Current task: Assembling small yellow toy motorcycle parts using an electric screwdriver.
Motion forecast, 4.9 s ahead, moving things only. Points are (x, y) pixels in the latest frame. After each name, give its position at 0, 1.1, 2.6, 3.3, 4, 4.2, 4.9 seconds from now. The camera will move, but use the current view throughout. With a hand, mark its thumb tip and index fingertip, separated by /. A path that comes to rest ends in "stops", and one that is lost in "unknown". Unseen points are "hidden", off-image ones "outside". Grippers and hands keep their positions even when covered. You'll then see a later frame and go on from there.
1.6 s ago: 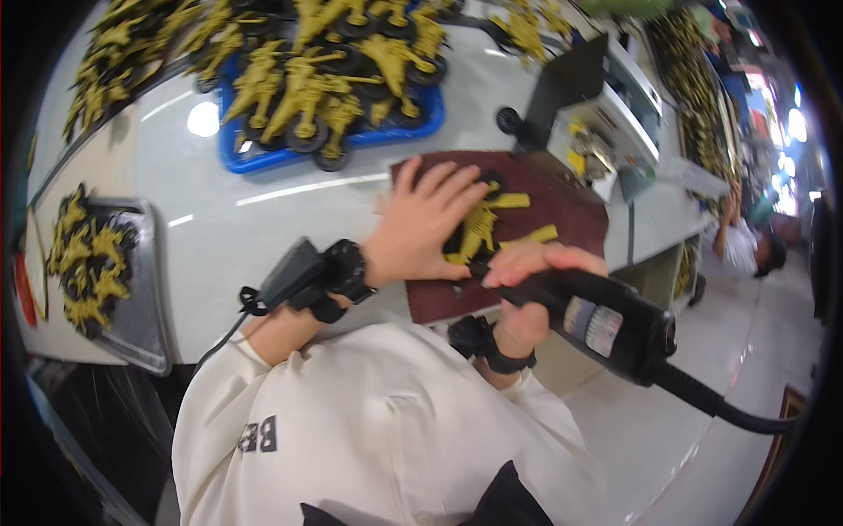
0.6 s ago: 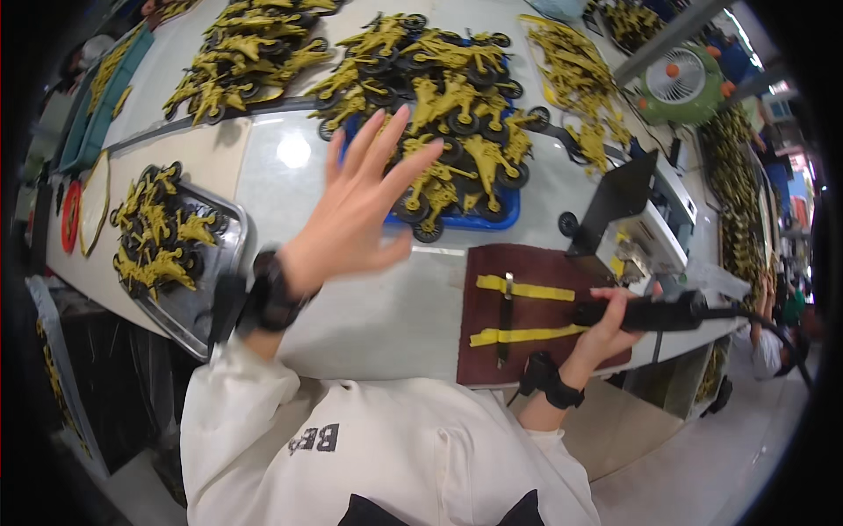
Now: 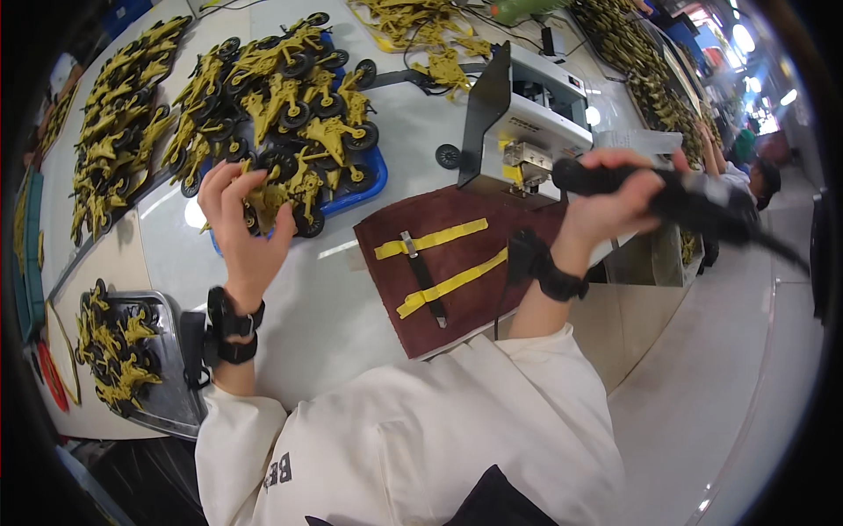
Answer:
black electric screwdriver: (665, 197) (606, 253) (553, 186) (606, 208) (518, 203) (590, 240) (581, 257)
yellow toy motorcycle: (267, 204) (440, 264) (438, 263) (440, 262) (441, 268) (440, 262) hidden
left hand: (274, 208)/(262, 179) (450, 299)/(451, 233) (445, 304)/(435, 231) (445, 307)/(436, 228) (440, 296)/(435, 230) (444, 303)/(435, 229) unknown
right hand: (644, 169)/(664, 146) (609, 253)/(615, 192) (499, 191)/(521, 157) (594, 194)/(594, 151) (449, 221)/(479, 179) (551, 228)/(573, 176) (546, 259)/(561, 196)

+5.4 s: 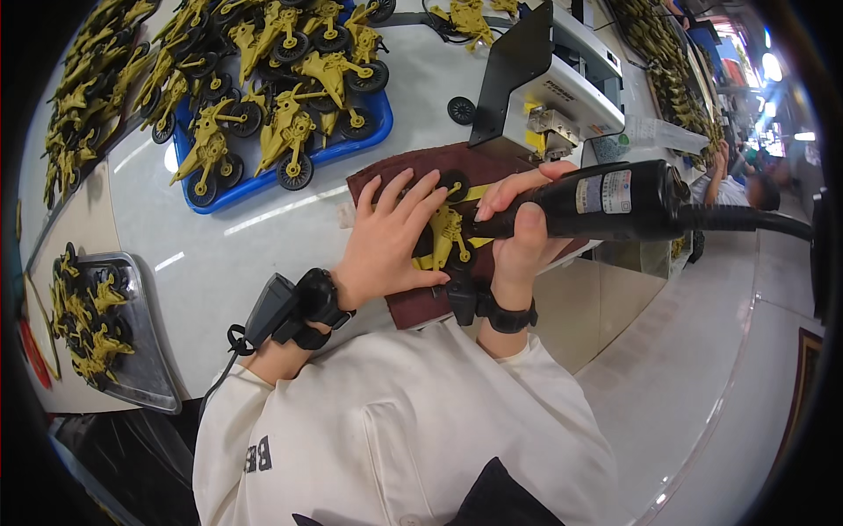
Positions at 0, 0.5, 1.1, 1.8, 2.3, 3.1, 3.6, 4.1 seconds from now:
black electric screwdriver: (586, 204) (689, 186) (601, 312) (593, 279) (677, 229) (573, 315) (548, 272) (608, 245)
yellow toy motorcycle: hidden hidden (443, 226) (444, 226) (444, 228) (445, 229) (449, 233) (76, 317)
right hand: (525, 205)/(544, 157) (682, 152)/(694, 134) (574, 318)/(598, 240) (538, 267)/(571, 218) (676, 215)/(689, 172) (494, 307)/(550, 229) (485, 271)/(514, 223) (636, 226)/(631, 188)

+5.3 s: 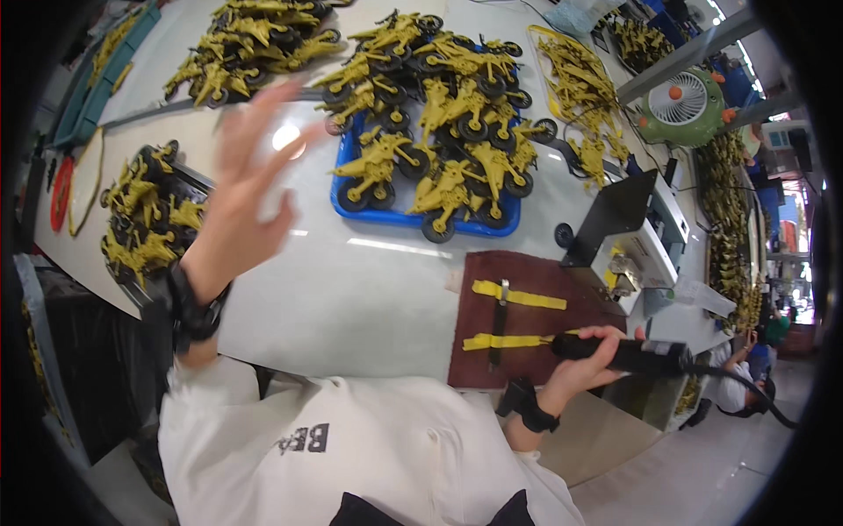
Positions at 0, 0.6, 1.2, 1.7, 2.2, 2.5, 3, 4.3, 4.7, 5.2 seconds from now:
black electric screwdriver: (626, 355) (633, 345) (690, 312) (649, 347) (639, 300) (638, 308) (700, 292) (627, 305) (704, 335) (665, 345)
yellow toy motorcycle: (377, 159) (360, 165) (517, 296) (516, 299) (517, 299) (518, 299) (523, 301) (517, 313) stops
left hand: (265, 180)/(287, 114) (326, 180)/(369, 128) (506, 325)/(527, 264) (497, 332)/(524, 269) (500, 334)/(526, 270) (501, 335)/(530, 269) (505, 339)/(539, 273) (504, 341)/(529, 278) stops
right hand: (616, 332)/(640, 320) (625, 329)/(646, 318) (676, 287)/(695, 278) (633, 331)/(660, 294) (602, 281)/(627, 262) (596, 291)/(625, 274) (697, 268)/(714, 266) (572, 282)/(607, 264) (703, 306)/(720, 297) (652, 326)/(675, 296)

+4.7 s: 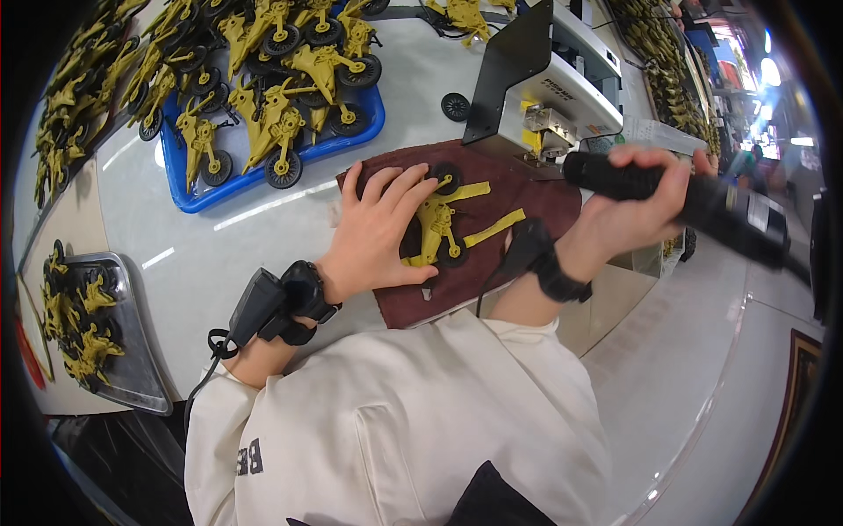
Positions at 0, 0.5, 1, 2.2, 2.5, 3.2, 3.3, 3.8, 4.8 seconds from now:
black electric screwdriver: (685, 200) (633, 224) (587, 148) (618, 281) (673, 231) (611, 305) (605, 304) (578, 278) (577, 341)
right hand: (675, 162)/(693, 146) (605, 203)/(629, 152) (535, 127)/(564, 99) (590, 262)/(623, 203) (665, 190)/(703, 177) (551, 286)/(609, 213) (534, 285)/(597, 217) (496, 256)/(541, 213) (490, 335)/(554, 252)

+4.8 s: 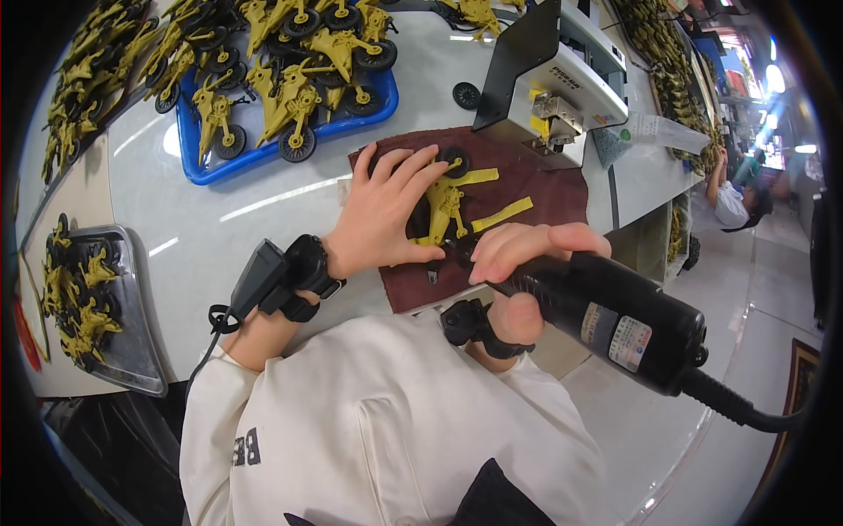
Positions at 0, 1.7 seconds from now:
black electric screwdriver: (595, 313) (616, 238)
left hand: (436, 248)/(446, 166) (213, 161)/(222, 105)
right hand: (506, 307)/(571, 222) (613, 216)/(629, 206)

